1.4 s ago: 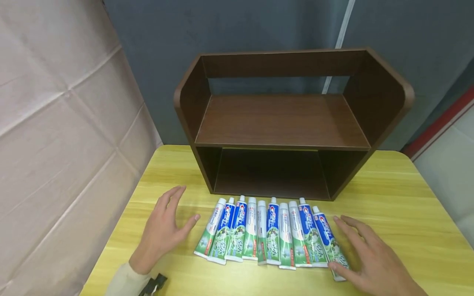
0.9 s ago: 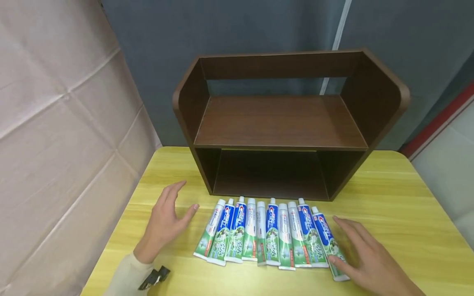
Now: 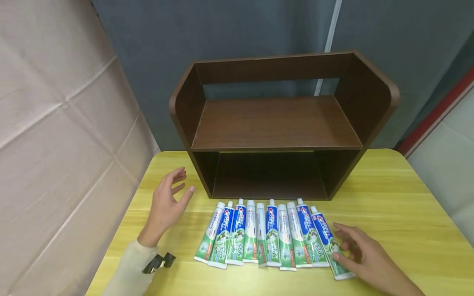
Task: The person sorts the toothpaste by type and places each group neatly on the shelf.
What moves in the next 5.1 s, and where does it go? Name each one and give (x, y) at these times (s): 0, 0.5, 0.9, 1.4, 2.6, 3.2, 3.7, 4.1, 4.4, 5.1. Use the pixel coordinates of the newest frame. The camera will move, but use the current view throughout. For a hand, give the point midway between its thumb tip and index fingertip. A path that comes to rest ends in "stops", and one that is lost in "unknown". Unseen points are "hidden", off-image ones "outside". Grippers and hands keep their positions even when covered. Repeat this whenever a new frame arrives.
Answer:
left hand: (187, 179) (192, 173) (198, 172) (199, 171) (197, 165) stops
right hand: (334, 241) (335, 250) (337, 259) (338, 259) (340, 268) (341, 266) (340, 261) (339, 262) (336, 260) (336, 254)

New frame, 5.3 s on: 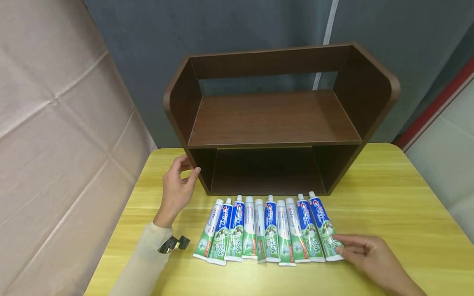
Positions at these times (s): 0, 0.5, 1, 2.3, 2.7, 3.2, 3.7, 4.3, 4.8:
blue and green Crest toothpaste tube: (323, 226) (323, 218) (324, 210) (318, 187) (315, 181) (310, 177) (309, 174) stops
right hand: (337, 246) (336, 237) (336, 227) (329, 203) (325, 196) (322, 191) (321, 189) (316, 191) (316, 190)

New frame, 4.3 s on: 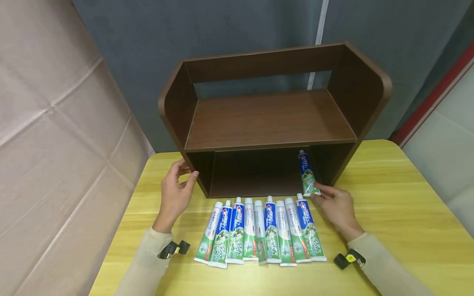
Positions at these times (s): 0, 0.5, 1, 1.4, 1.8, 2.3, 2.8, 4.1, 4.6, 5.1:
right hand: (315, 190) (315, 189) (315, 188) (318, 189) (320, 191) (319, 198) (316, 207) (314, 235) (314, 241) (315, 243)

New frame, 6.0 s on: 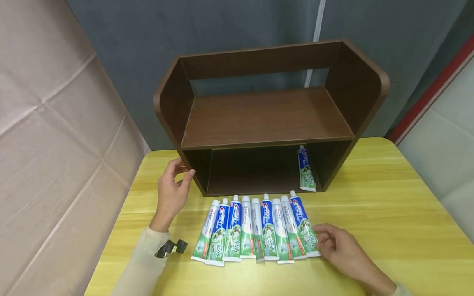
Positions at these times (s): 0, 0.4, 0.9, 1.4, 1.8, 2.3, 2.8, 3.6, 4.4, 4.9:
blue and green Crest toothpaste tube: (303, 224) (304, 223) (304, 224) (307, 223) (307, 220) (307, 216) (305, 209) (297, 194) (291, 180) (288, 172)
right hand: (315, 241) (314, 241) (315, 242) (319, 239) (319, 237) (319, 233) (316, 228) (307, 210) (299, 195) (295, 186)

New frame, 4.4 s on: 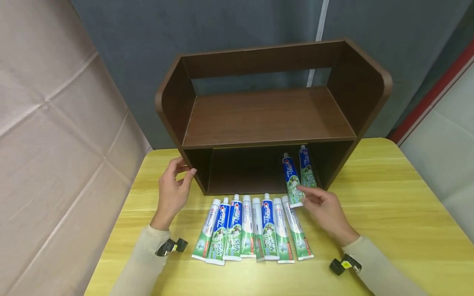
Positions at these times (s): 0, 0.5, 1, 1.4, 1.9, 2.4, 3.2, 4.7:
blue and green Crest toothpaste tube: (292, 180) (288, 172) stops
right hand: (300, 195) (295, 186) (294, 182) (294, 182) (293, 182) (294, 181) (293, 180) (298, 187)

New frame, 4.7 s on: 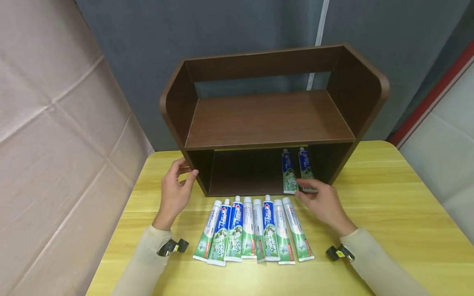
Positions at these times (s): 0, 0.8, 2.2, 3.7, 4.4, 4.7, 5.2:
right hand: (298, 189) (298, 201) (289, 214) (295, 218) (293, 216) (291, 216) (289, 213)

